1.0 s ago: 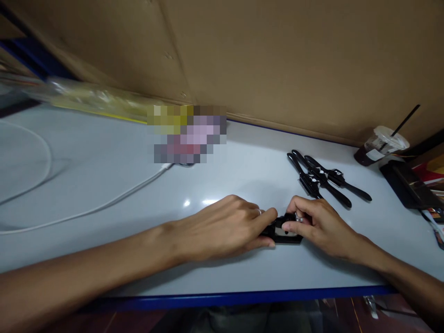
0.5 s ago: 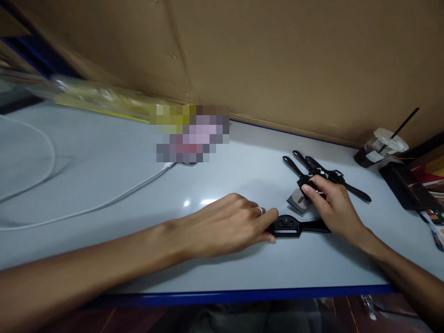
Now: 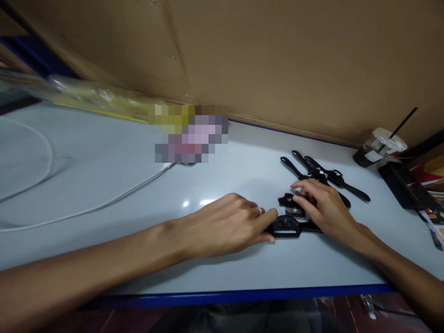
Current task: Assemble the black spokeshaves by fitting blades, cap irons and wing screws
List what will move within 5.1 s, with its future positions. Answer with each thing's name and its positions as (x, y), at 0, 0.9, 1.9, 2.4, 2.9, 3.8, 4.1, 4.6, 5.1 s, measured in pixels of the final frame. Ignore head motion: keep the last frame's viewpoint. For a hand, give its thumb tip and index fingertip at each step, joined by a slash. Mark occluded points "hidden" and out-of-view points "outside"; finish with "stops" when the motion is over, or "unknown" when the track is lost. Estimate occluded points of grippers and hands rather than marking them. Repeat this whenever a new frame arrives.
black spokeshave: (284, 227) (249, 157) stops
black spokeshave: (335, 178) (334, 178) (300, 203) (294, 212) (292, 217) (288, 219) (284, 225) (282, 237) (282, 230)
slotted steel blade: (294, 210) (285, 192) stops
black cap iron: (288, 201) (271, 172) stops
left hand: (275, 234)/(261, 226) (244, 161)/(229, 160) (244, 155)/(238, 155) (259, 176)/(257, 179) (275, 224)/(262, 217) (278, 228)/(264, 217) (280, 232)/(264, 219) (276, 250)/(257, 230) (278, 244)/(257, 228)
right hand: (295, 196)/(291, 192) (351, 190)/(346, 185) (323, 213)/(325, 214) (317, 219)/(293, 209) (316, 224)/(292, 202) (298, 213)/(293, 215) (298, 215)/(291, 224) (296, 226)/(279, 231) (294, 225)/(288, 225)

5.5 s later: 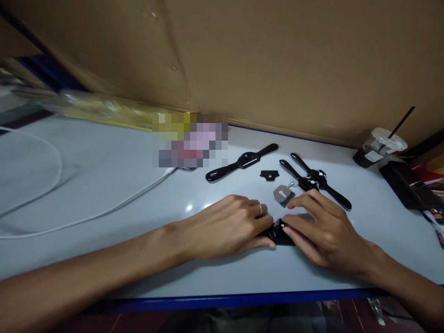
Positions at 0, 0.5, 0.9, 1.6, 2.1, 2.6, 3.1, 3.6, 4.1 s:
right hand: (289, 229)/(288, 232) (286, 230)/(290, 232) (285, 230)/(292, 230) (282, 229)/(293, 226) (283, 233)/(282, 232) (284, 227)/(280, 227) (282, 229)/(283, 232) (278, 231)/(282, 235) (282, 224)/(285, 232)

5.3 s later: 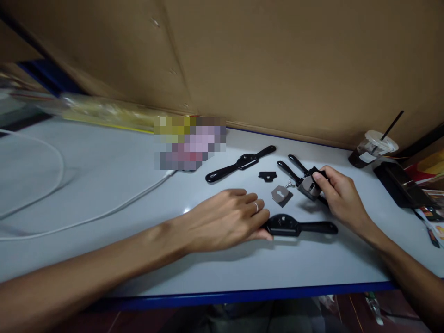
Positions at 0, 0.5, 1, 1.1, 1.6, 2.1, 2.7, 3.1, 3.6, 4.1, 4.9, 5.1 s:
black spokeshave: (283, 225) (256, 161) (250, 166) stops
black spokeshave: (312, 174) (312, 174) (312, 174) (312, 174) (317, 178) (299, 188) (288, 215) (281, 228) (281, 227) (281, 227) (278, 231) (278, 231)
black cap iron: (267, 176) (267, 176) (267, 176) (267, 176) (267, 176) (267, 176) (267, 176) (267, 176) (267, 176) (287, 179) stops
steel blade with black cap iron and wing screw: (311, 186) (306, 197) (295, 193) stops
left hand: (275, 236)/(251, 221) (248, 170)/(230, 175) (245, 174)/(226, 173) (244, 175)/(227, 172) (244, 170)/(234, 172) (236, 162)/(233, 179) (247, 182)/(255, 190) (260, 199)/(255, 208) (273, 226)/(262, 215) (271, 242)/(260, 224) (273, 242)/(249, 227) (273, 242)/(249, 227)
right hand: (312, 174)/(323, 188) (306, 183)/(318, 195) (309, 184)/(307, 190) (325, 177)/(322, 181) (326, 187)/(332, 190) (306, 202)/(313, 214) (300, 226)/(313, 229) (297, 234)/(308, 231) (289, 206)/(281, 188) (294, 184)/(285, 176) (292, 224)/(276, 226) (291, 222)/(274, 224)

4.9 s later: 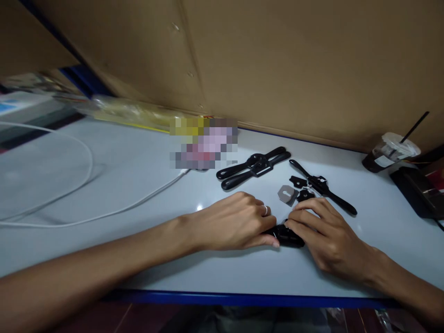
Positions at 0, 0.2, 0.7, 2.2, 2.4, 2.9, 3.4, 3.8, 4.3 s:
right hand: (303, 229)/(286, 230) (302, 227)/(284, 227) (305, 224)/(285, 227) (296, 238)/(290, 245) (300, 230)/(293, 239) (298, 236)/(292, 244) (296, 238)/(292, 246) (297, 238)/(294, 246) (300, 229)/(295, 236)

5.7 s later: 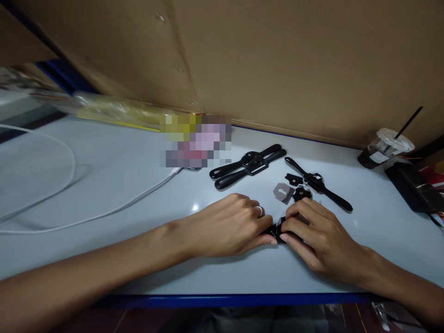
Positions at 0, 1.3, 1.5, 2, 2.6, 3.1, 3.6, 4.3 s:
black spokeshave: (281, 231) (286, 230) (287, 232) (286, 233) (277, 174) (262, 171) (263, 175) (265, 174)
black spokeshave: (314, 182) (314, 182) (314, 182) (314, 182) (314, 182) (314, 182) (317, 185) (324, 183)
steel blade with black cap iron and wing screw: hidden (290, 224) (296, 217) (304, 196) (303, 201) stops
left hand: (280, 240)/(256, 230) (277, 240)/(257, 229) (277, 241)/(257, 230) (277, 242)/(254, 230) (264, 184)/(241, 191) (253, 179)/(235, 184) (249, 182)/(243, 184) (250, 183)/(247, 182)
right hand: (284, 233)/(283, 235) (285, 221)/(291, 223) (294, 210)/(297, 214) (303, 188)/(310, 196) (310, 184)/(316, 193) (303, 193)/(305, 199) (326, 176)/(320, 178) (342, 194)/(345, 193)

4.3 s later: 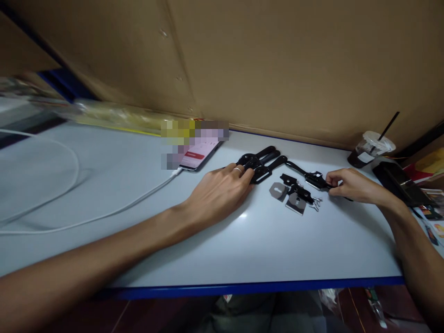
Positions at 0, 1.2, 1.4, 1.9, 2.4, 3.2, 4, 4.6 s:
black spokeshave: (316, 180) (284, 229) (283, 229) (283, 227) (282, 226) (281, 226) (285, 224) (287, 209)
left hand: (247, 183)/(244, 183) (277, 238)/(262, 230) (278, 241)/(261, 233) (278, 240)/(258, 236) (276, 239)/(258, 236) (274, 239)/(258, 235) (277, 237)/(262, 243) (274, 222)/(268, 231)
right hand: (333, 191)/(335, 190) (281, 226)/(298, 228) (276, 227)/(289, 230) (277, 222)/(293, 233) (280, 219)/(290, 231) (280, 219)/(291, 228) (285, 222)/(294, 235) (288, 217)/(295, 233)

